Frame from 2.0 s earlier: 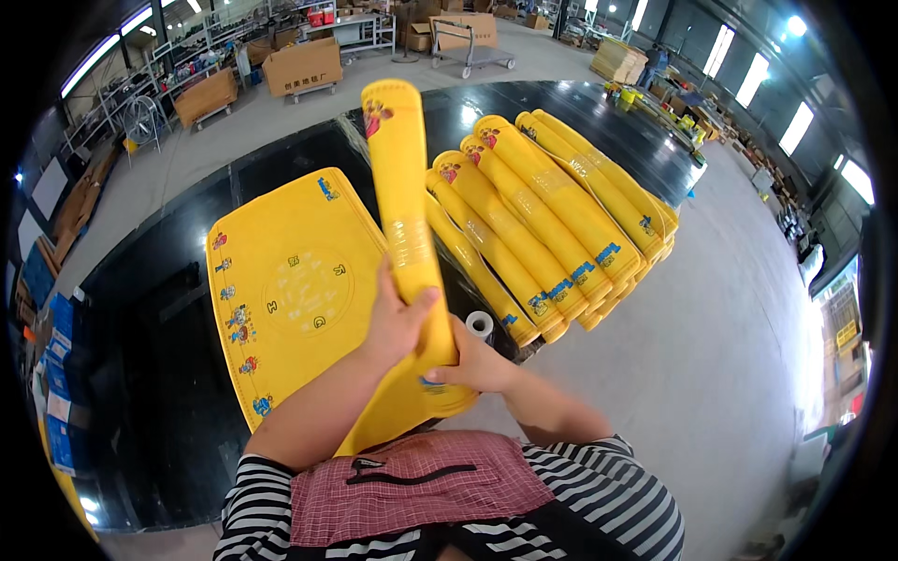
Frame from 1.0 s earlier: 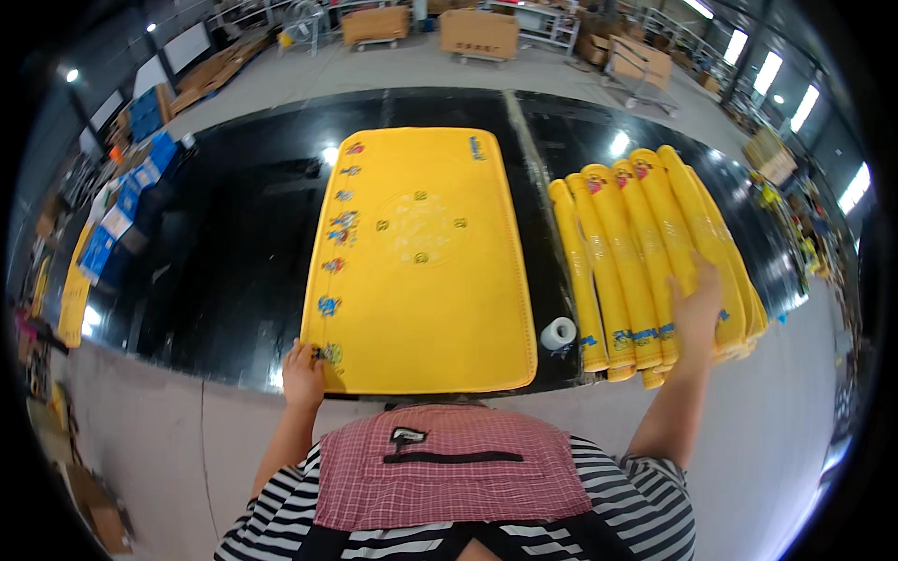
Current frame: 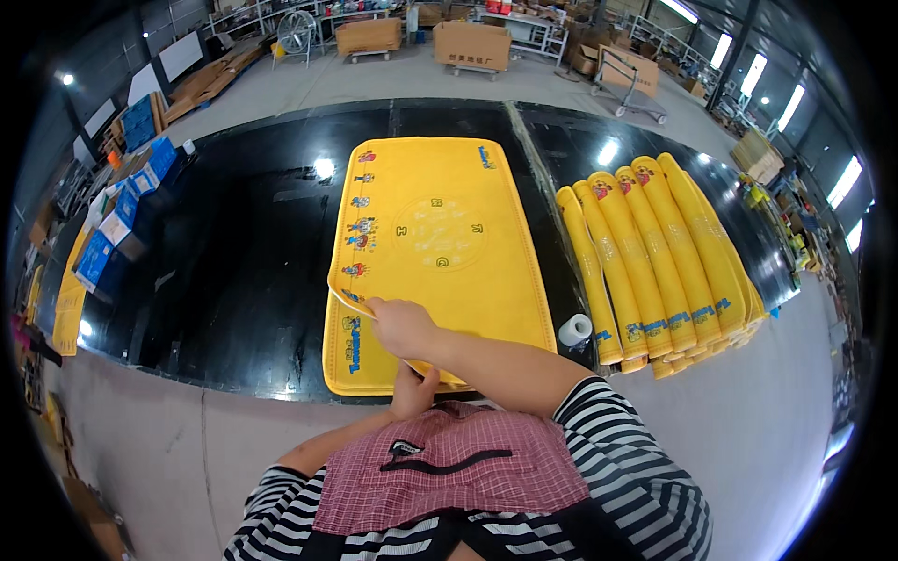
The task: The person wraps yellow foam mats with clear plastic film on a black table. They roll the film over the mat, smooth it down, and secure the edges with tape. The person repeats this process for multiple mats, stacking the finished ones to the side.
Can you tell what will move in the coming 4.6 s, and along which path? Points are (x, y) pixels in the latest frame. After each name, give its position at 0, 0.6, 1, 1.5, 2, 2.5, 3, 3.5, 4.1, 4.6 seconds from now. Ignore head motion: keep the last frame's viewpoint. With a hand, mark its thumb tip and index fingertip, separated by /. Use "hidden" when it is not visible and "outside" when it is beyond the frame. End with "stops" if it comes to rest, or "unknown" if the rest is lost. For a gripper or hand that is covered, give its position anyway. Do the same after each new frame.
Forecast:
yellow mat with dark backing: (441, 252) (482, 173) (418, 50) (441, 232) (437, 259) (426, 126) (434, 232) (436, 252) (433, 247) (434, 243)
left hand: (435, 368)/(423, 346) (437, 326)/(439, 309) outside (334, 348)/(339, 343) (331, 399)/(334, 396) (261, 85)/(257, 83) (325, 333)/(330, 327) (327, 376)/(332, 372) (338, 304)/(328, 310) (423, 335)/(422, 313)
right hand: (375, 322)/(374, 309) (526, 54)/(510, 58) outside (525, 335)/(528, 323) (536, 389)/(534, 381) (605, 119)/(592, 115) (528, 319)/(525, 312) (535, 360)/(536, 351) (497, 324)/(499, 300) (481, 333)/(476, 313)

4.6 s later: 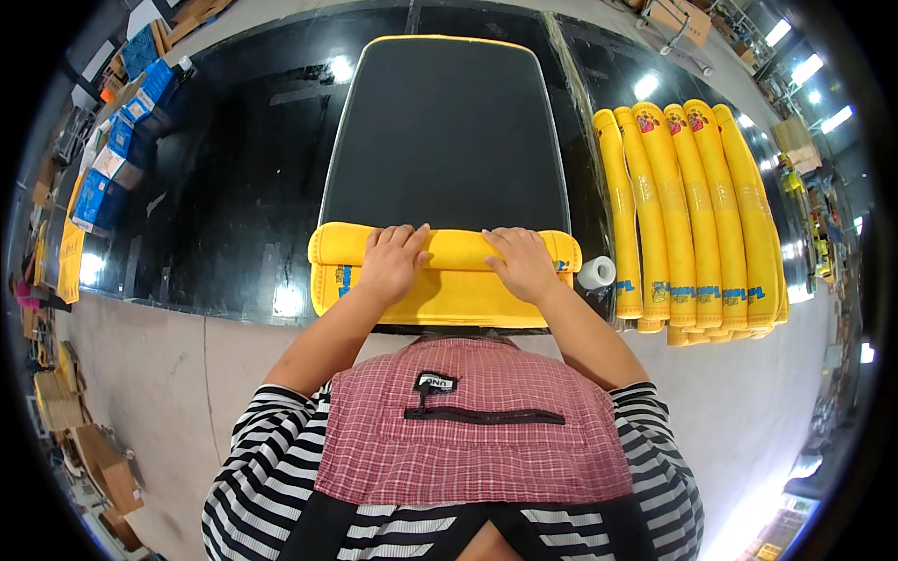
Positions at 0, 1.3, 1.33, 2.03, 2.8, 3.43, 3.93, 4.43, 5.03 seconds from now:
left hand: (425, 255)/(426, 230) (422, 281)/(417, 280) (422, 281)/(416, 280) (398, 289)/(408, 280) (394, 284)/(376, 283) (390, 281)/(374, 278) (370, 283)/(350, 282) (361, 287)/(358, 281) (360, 270)/(365, 261)
right hand: (491, 259)/(489, 235) (484, 283)/(490, 282) (485, 283)/(492, 281) (519, 295)/(504, 281) (525, 289)/(533, 288) (535, 289)/(536, 287) (539, 293)/(536, 290) (538, 304)/(534, 289) (536, 283)/(531, 267)

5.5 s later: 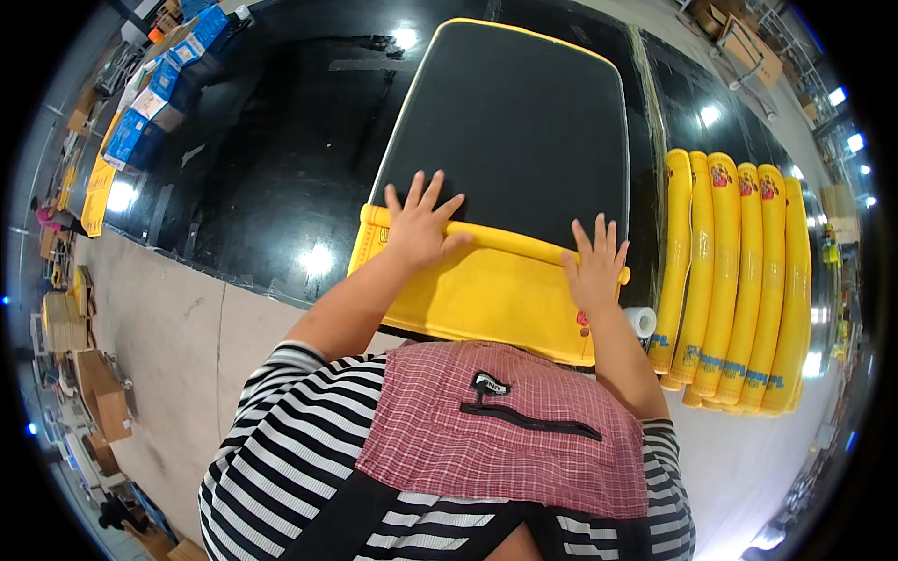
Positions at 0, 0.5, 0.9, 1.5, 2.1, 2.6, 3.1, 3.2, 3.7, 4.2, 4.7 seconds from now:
yellow mat with dark backing: (508, 147) (512, 134) (525, 122) (509, 138) (488, 194) (502, 158) (514, 139) (516, 146) (488, 263) (481, 267) (478, 266)
left hand: (467, 236)/(457, 196) (476, 190)/(470, 162) (461, 195)/(465, 167) (461, 213)/(466, 191) (475, 267)/(485, 233) (519, 163)/(517, 138) (494, 164)/(502, 134) (493, 173)/(500, 144) (411, 274)/(407, 246) (349, 262)/(347, 243) (464, 309)/(469, 272)
right hand: (565, 257)/(578, 224) (546, 261)/(569, 224) (544, 193)/(566, 165) (547, 229)/(552, 208) (547, 250)/(553, 215) (534, 219)/(543, 183) (546, 176)/(556, 146) (547, 188)/(555, 156) (562, 328)/(574, 293) (585, 331)/(605, 308) (594, 311)/(609, 287)

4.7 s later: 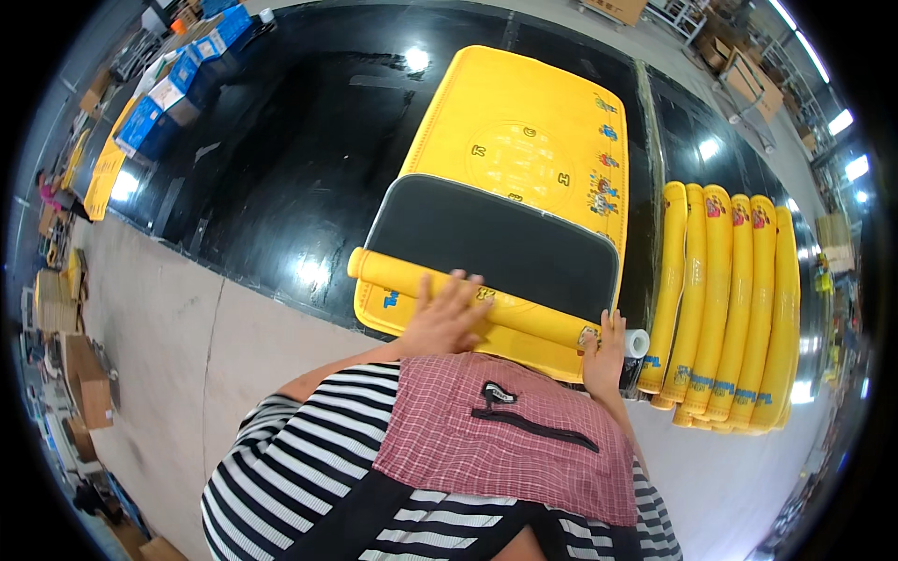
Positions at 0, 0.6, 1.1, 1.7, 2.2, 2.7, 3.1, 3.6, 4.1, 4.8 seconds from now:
yellow mat with dark backing: (484, 285) (505, 242) (504, 299) (504, 296) (495, 295) (493, 301) (489, 307) (502, 262) (513, 230) (512, 270)
roll of clear plastic film: (636, 344) (636, 344) (636, 344) (630, 343) (537, 301) (517, 316) (504, 344) (537, 266) (533, 213) (517, 328)
left hand: (468, 324)/(476, 288) (511, 256)/(509, 231) (491, 314)/(501, 280) (495, 316)/(504, 284) (499, 326)/(503, 280) (526, 295)/(523, 292) (498, 276)/(486, 259) (484, 278)/(502, 244) (499, 240)/(510, 207) (495, 273)/(505, 245)
right hand: (591, 334)/(605, 313) (541, 275)/(557, 241) (534, 329)/(549, 297) (641, 336)/(639, 328) (537, 287)/(533, 282) (513, 306)/(531, 276) (507, 329)/(530, 277) (521, 271)/(523, 243) (526, 224)/(527, 212) (512, 318)/(516, 285)

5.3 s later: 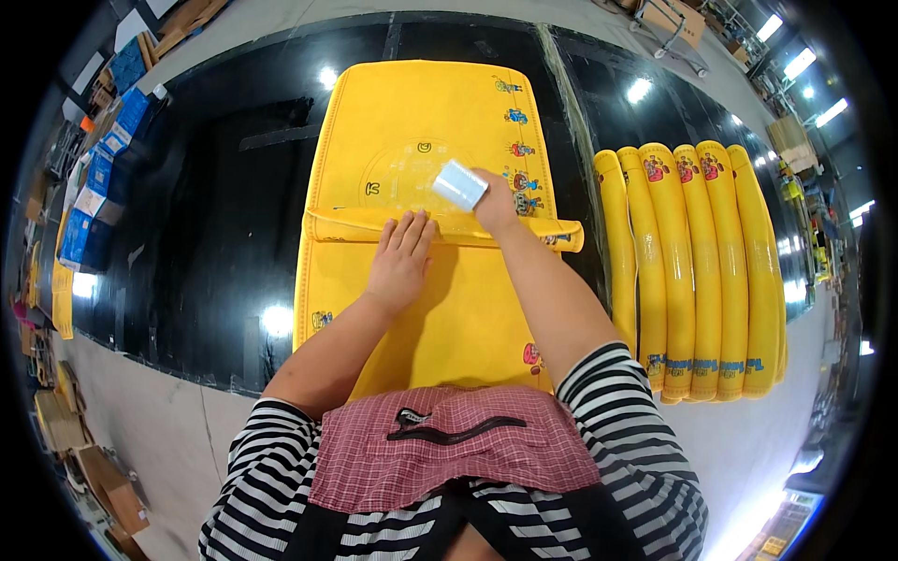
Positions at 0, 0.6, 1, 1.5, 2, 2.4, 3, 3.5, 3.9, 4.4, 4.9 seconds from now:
yellow mat with dark backing: (443, 229) (449, 200) (464, 240) (663, 193) (779, 239) (776, 257) stops
yellow mat with dark backing: (424, 194) (424, 194) (424, 194) (424, 194) (424, 194) (424, 194) (424, 194) (421, 229) (426, 221) (427, 217) (432, 187)
roll of clear plastic film: (460, 185) (449, 257) (505, 320) (626, 408) (779, 330) (783, 332) (589, 321) stops
left hand: (429, 256)/(430, 223) (434, 214)/(427, 182) (466, 269)/(444, 248) (570, 325)/(593, 267) (380, 374)/(390, 356) (369, 396)/(387, 383) (382, 402)/(394, 386) (361, 369)/(359, 351) (328, 358)/(316, 340) (313, 339)/(309, 328) (102, 250)/(128, 199)
right hand: (458, 189)/(453, 181) (442, 265)/(431, 248) (491, 325)/(486, 305) (610, 400)/(626, 371) (780, 330)/(789, 314) (778, 326)/(780, 314) (601, 319)/(598, 306) (541, 353)/(556, 333) (539, 355)/(558, 327) (546, 338)/(545, 329) (734, 267)/(724, 228)

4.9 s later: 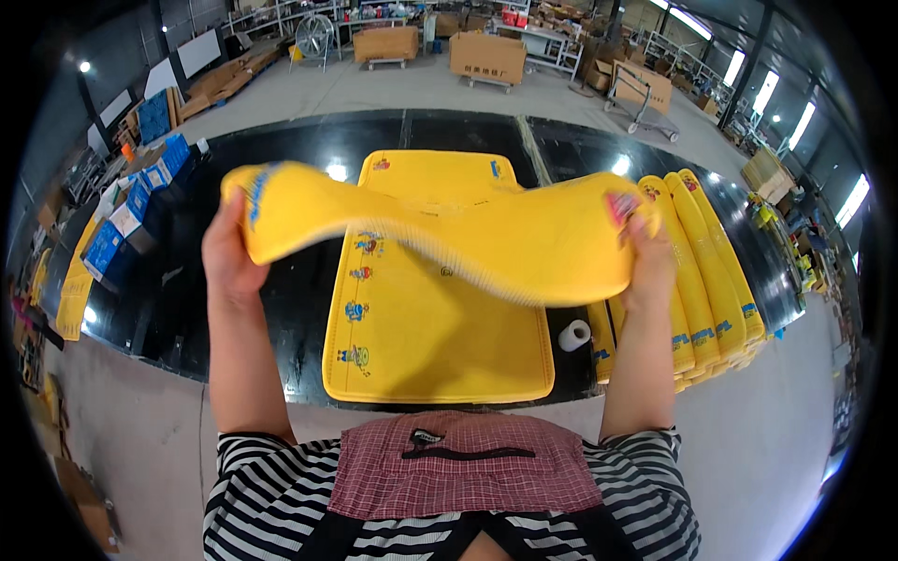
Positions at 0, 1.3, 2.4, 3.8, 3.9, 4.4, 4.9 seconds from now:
yellow mat with dark backing: (442, 231) (429, 256) (437, 263) stops
left hand: (230, 193)/(254, 174) (326, 331)/(316, 317) (333, 358)/(364, 369) (408, 373)/(412, 366) (411, 370)/(411, 365) (414, 357)/(401, 355) (390, 363)/(398, 355)
right hand: (631, 212)/(622, 197) (520, 334)/(536, 315) (541, 378)/(525, 360) (480, 370)/(473, 366) (479, 366)/(473, 364) (479, 362)/(479, 356) (499, 364)/(485, 358)

